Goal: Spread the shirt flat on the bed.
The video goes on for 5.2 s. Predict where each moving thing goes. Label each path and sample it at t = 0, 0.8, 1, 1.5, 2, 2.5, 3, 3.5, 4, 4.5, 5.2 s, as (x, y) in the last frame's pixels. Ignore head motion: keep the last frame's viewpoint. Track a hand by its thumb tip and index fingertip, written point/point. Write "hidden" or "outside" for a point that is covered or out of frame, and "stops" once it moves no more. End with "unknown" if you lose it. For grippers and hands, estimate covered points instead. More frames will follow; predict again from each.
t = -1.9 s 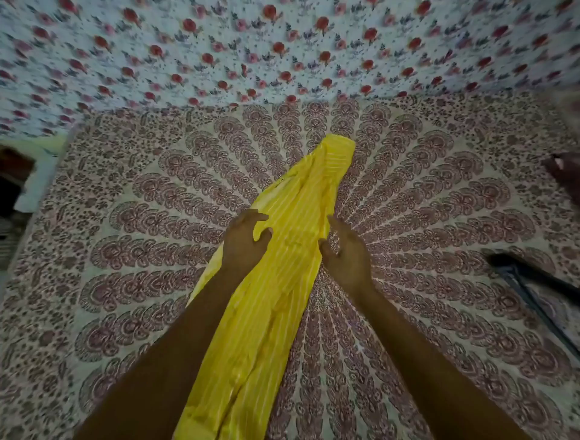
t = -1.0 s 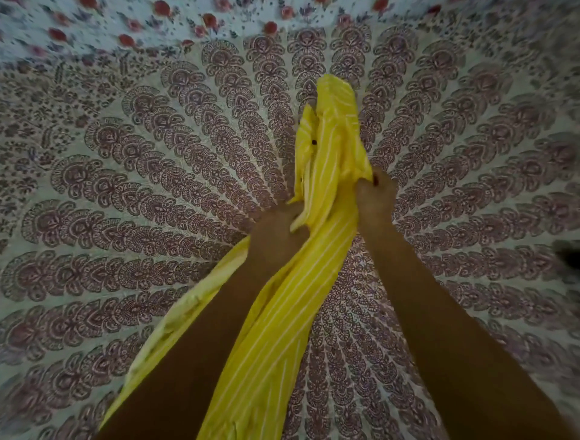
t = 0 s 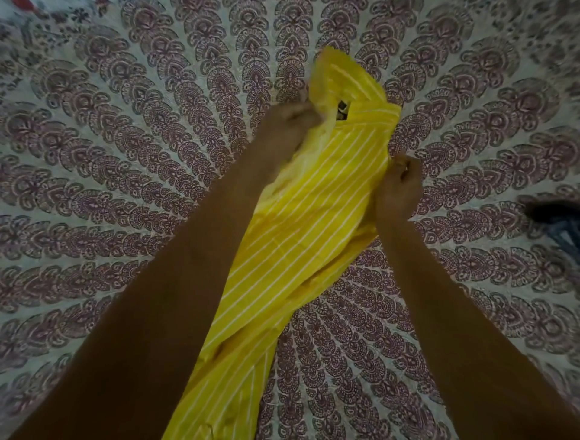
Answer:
yellow striped shirt: (272, 281) (272, 284) (244, 316) hidden hidden hidden hidden (265, 263) (293, 263) (293, 263) (300, 268)
left hand: (325, 120)/(327, 119) (266, 117)/(269, 120) (180, 55)/(176, 46) unknown
right hand: (404, 161)/(401, 157) (406, 170)/(414, 179) (447, 167)/(433, 184) unknown

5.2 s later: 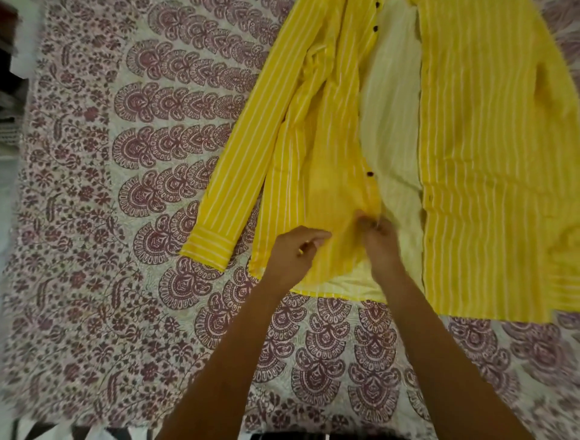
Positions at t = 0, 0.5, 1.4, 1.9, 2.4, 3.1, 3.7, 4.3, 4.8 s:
yellow striped shirt: (399, 136) (404, 150) (391, 149) (390, 155) (390, 157) (400, 171) (405, 157) (395, 133) (395, 122)
left hand: (315, 242)/(328, 233) (277, 269)/(287, 255) (219, 252)/(223, 242) (202, 256)/(206, 245) (217, 262)/(225, 255) (237, 292)/(242, 287) (283, 163)/(293, 159) (311, 29)/(305, 11) outside
right hand: (359, 213)/(354, 216) (394, 248)/(405, 255) (361, 257)/(364, 271) (376, 280)/(376, 279) (351, 288)/(354, 278) (384, 314)/(385, 307) (380, 190)/(385, 182) (398, 16)/(376, 29) (410, 9)/(402, 4)

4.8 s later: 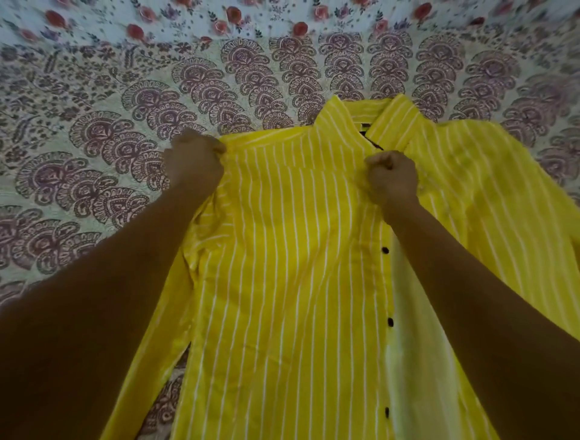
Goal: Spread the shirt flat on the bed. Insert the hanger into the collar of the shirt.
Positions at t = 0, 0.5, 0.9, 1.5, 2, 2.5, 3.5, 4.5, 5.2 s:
yellow striped shirt: (381, 313) (380, 312) (381, 312) (378, 307) (379, 362) outside (283, 424) (397, 376) (397, 376)
left hand: (213, 152)/(221, 144) (263, 144)/(260, 146) (268, 145)/(259, 145) (263, 149)/(266, 135) (202, 396)/(207, 350) outside outside outside outside
right hand: (377, 165)/(366, 158) (343, 137)/(362, 141) (353, 127)/(361, 135) (341, 147)/(357, 115) (329, 391)/(341, 342) outside outside outside outside

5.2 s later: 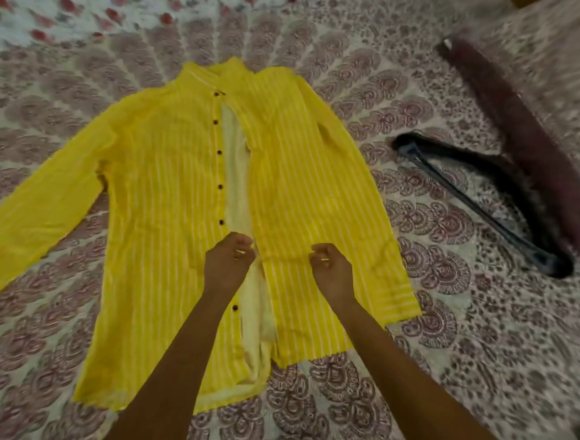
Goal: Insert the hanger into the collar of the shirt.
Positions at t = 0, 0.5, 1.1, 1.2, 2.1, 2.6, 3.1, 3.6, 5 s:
left hand: (255, 252)/(251, 245) (291, 272)/(263, 264) (277, 299)/(263, 286) (244, 300)/(228, 290) (235, 354)/(232, 319) (232, 362)/(230, 331) (232, 240)/(235, 230) (225, 131)/(225, 124) (234, 142)/(222, 134)
right hand: (315, 256)/(312, 249) (298, 377)/(307, 303) (292, 328)/(282, 312) (280, 344)/(271, 326) (355, 370)/(360, 329) (358, 365)/(370, 325) (319, 267)/(322, 247) (304, 117)/(308, 100) (284, 163)/(292, 144)

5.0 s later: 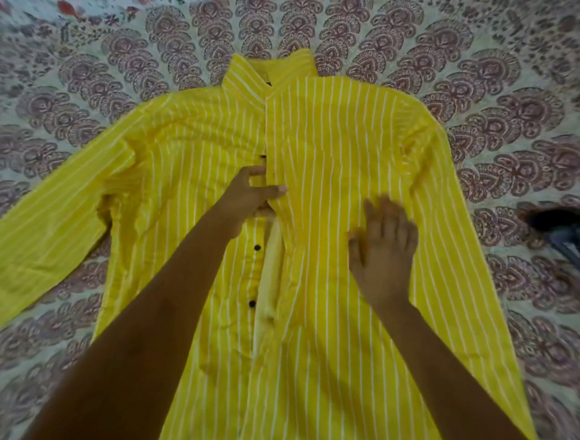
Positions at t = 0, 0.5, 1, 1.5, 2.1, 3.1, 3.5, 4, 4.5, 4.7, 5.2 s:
yellow striped shirt: (276, 281) (263, 283) (252, 282) (257, 264) (262, 258) (270, 302) (259, 289) (257, 275) stops
black clothes hanger: (560, 231) (560, 231) (560, 231) (560, 231) (560, 231) (560, 231) (560, 231) (560, 231) outside outside (518, 246)
left hand: (285, 189)/(269, 170) (275, 278)/(260, 256) (259, 346)/(260, 334) outside outside (433, 417)/(419, 357) (435, 426)/(425, 354) (476, 401)/(454, 355) outside outside outside
right hand: (354, 232)/(370, 201) (332, 375)/(344, 331) outside/(336, 388) outside outside outside outside outside outside outside outside

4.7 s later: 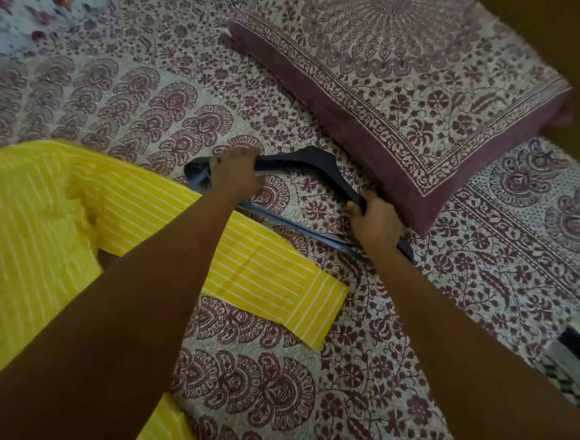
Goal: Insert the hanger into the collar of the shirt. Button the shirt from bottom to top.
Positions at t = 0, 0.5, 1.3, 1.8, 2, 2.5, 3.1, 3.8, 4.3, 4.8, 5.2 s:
yellow striped shirt: (41, 281) (41, 281) (41, 281) (41, 281) (41, 281) (25, 312) outside (28, 308) outside outside outside
black clothes hanger: (304, 181) (209, 193) outside outside outside outside outside outside outside outside outside
left hand: (263, 176)/(257, 155) (176, 178)/(162, 156) outside outside outside outside outside outside outside outside outside
right hand: (354, 199)/(363, 195) (273, 200)/(284, 197) outside outside outside outside outside outside outside outside outside

